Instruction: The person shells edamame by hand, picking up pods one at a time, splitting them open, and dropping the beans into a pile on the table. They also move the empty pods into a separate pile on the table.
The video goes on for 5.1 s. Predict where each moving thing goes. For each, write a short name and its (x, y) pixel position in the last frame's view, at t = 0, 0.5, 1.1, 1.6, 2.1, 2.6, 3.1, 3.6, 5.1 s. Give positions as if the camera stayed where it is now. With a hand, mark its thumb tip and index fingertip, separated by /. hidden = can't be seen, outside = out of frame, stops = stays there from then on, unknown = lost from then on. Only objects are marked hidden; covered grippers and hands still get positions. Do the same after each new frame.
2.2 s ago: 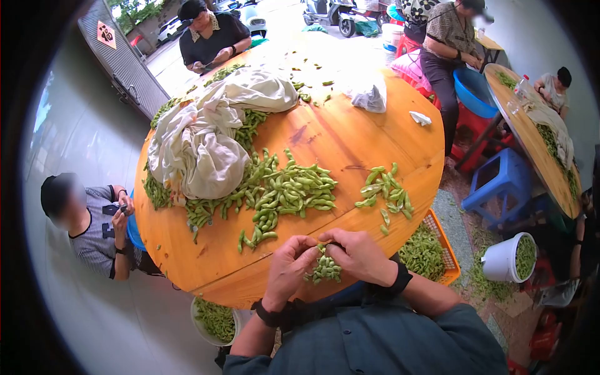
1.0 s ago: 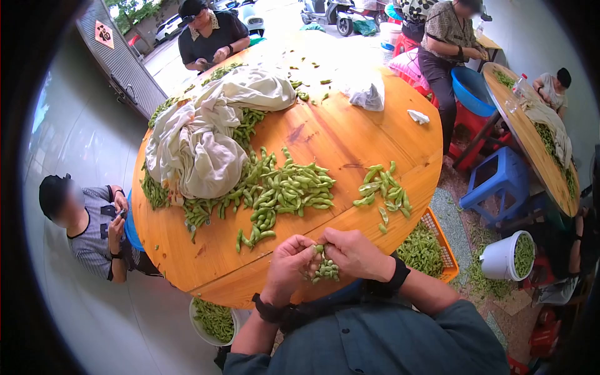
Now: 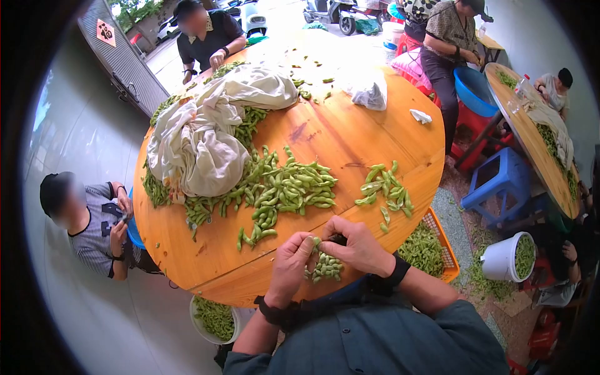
green edamame pod: (316, 242) (318, 242) (359, 204) (364, 211) stops
green edamame pod: (268, 232) (268, 232) hidden hidden (272, 227) (318, 237) (323, 239) (323, 242) (322, 237)
left hand: (309, 237)/(318, 241) (313, 236)/(320, 245) (276, 241)/(274, 236) (289, 242)/(288, 236) (280, 232)/(273, 228) (316, 245)/(315, 238) (321, 248)/(315, 244) (318, 248)/(318, 244) (316, 239)/(318, 238)
right hand: (322, 245)/(325, 238) (323, 243)/(323, 236) (360, 211)/(358, 201) (345, 235)/(339, 231) (334, 240)/(328, 235) (331, 242)/(325, 238) (332, 239)/(327, 236) (329, 240)/(325, 236) (325, 236)/(323, 232)

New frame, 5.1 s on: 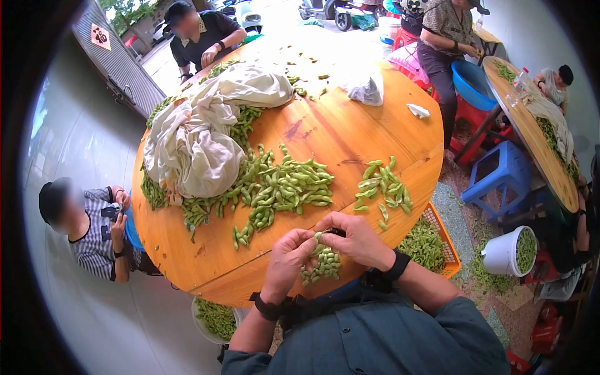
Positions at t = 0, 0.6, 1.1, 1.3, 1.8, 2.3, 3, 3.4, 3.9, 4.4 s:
green edamame pod: (319, 236) (318, 241) (316, 241) (317, 235) (317, 238) (337, 222) hidden hidden hidden hidden
green edamame pod: hidden hidden hidden hidden hidden hidden (236, 238) (233, 240) (314, 248) (316, 238)
left hand: (313, 238)/(316, 237) (316, 236)/(319, 232) (312, 237)/(316, 233) (309, 237)/(314, 233) (314, 242)/(318, 234) (303, 245)/(310, 239) (241, 241)/(232, 237) (237, 239)/(230, 239) (308, 248)/(306, 240) (312, 245)/(311, 238)
right hand: (322, 235)/(320, 231) (322, 233)/(322, 230) (322, 235)/(323, 231) (326, 229)/(326, 225) (325, 235)/(326, 230) (345, 215)/(346, 212) (360, 203)/(355, 192) (351, 216)/(349, 205) (323, 246)/(318, 242) (325, 244)/(322, 241)

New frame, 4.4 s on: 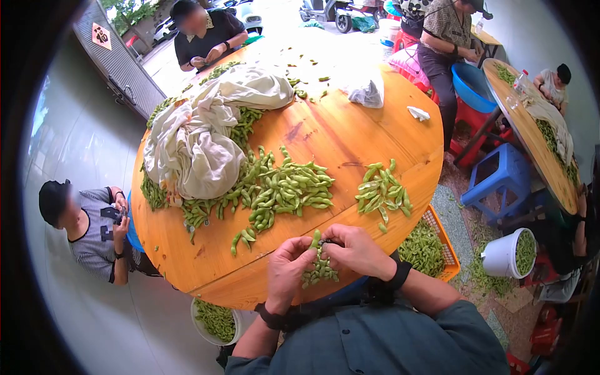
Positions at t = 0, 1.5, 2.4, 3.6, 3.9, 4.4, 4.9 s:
right hand: (325, 247)/(322, 243) (327, 241)/(326, 240) (319, 241)/(322, 234) (313, 245)/(315, 239) (314, 236)/(316, 240) (314, 231)/(317, 240) (310, 239)/(314, 236)

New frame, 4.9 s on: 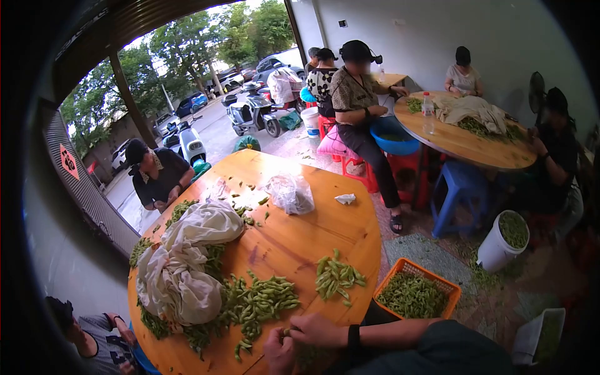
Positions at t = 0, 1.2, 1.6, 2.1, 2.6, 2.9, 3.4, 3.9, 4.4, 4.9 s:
green edamame pod: (287, 332) (292, 328) (294, 332) (328, 265) hidden hidden hidden hidden hidden hidden
green edamame pod: hidden hidden (244, 341) (244, 341) (245, 343) (250, 341) (293, 332) stops
left hand: (286, 335)/(289, 331) (290, 332)/(291, 330) (292, 336)/(294, 332) (281, 346)/(282, 338) (248, 349)/(240, 349) (255, 344)/(250, 341) (292, 338)/(291, 336) (296, 338)/(292, 336) (295, 335)/(290, 333) (287, 328)/(294, 333)
right hand: (290, 331)/(294, 328) (296, 329)/(297, 331) (297, 329)/(298, 329) (333, 272)/(331, 266) (310, 321)/(306, 320) (303, 332)/(297, 330) (302, 332)/(296, 334) (302, 329)/(297, 326) (304, 329)/(302, 330) (301, 329)/(301, 332)

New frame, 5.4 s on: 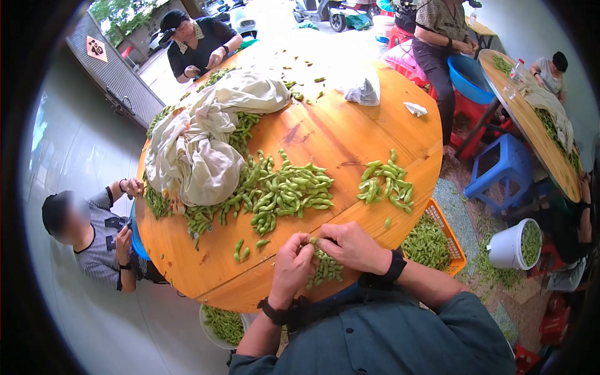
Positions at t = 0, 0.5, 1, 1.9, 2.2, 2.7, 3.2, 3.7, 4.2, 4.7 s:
green edamame pod: (313, 241) (354, 206) (350, 198) stops
green edamame pod: (262, 243) (262, 243) (262, 243) (274, 250) (313, 249) (317, 249) (315, 250) (318, 249) (317, 244) (317, 244)
left hand: (312, 245)/(315, 242) (304, 255)/(309, 248) (291, 252)/(294, 244) (276, 252)/(272, 246) (306, 255)/(307, 252) (315, 256)/(312, 253) (311, 253)/(311, 251) (318, 253)/(315, 247) (312, 241)/(313, 247) (307, 238)/(313, 243)
right hand: (321, 242)/(328, 242) (361, 202)/(367, 205) (346, 230)/(344, 224) (325, 246)/(318, 241) (325, 251)/(319, 241) (327, 252)/(321, 247) (325, 253)/(322, 251) (328, 246)/(322, 247) (328, 247)/(324, 243) (325, 242)/(324, 237)

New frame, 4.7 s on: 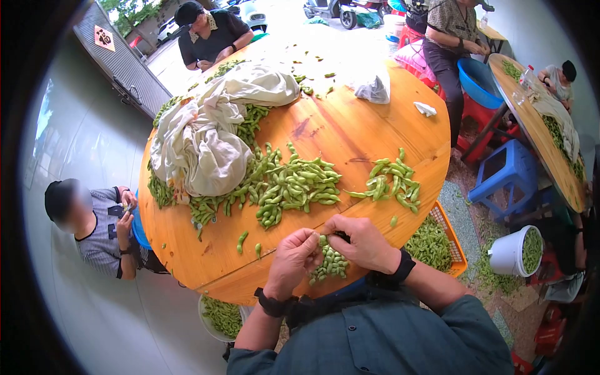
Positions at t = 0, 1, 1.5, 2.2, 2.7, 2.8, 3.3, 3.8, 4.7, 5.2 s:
green edamame pod: (322, 239) (371, 186) hidden hidden hidden hidden hidden hidden hidden hidden
short green edamame pod: (258, 248) (258, 248) (288, 245) (328, 245) (326, 247) (326, 247) (324, 239) (324, 236) (374, 186) hidden
left hand: (313, 232)/(319, 238) (305, 249)/(304, 247) (290, 249)/(285, 246) (327, 250)/(324, 246) (318, 246)/(317, 246) (318, 245)/(318, 244) (320, 237)/(322, 236) (316, 230)/(323, 229) (312, 235)/(309, 229) (329, 246)/(328, 238)
right hand: (330, 237)/(330, 232) (380, 195)/(375, 184) (340, 238)/(333, 231) (336, 243)/(333, 239) (334, 246)/(333, 245) (334, 245)/(331, 244) (336, 240)/(332, 238) (330, 237)/(333, 230) (375, 196)/(376, 186) (353, 222)/(346, 218)

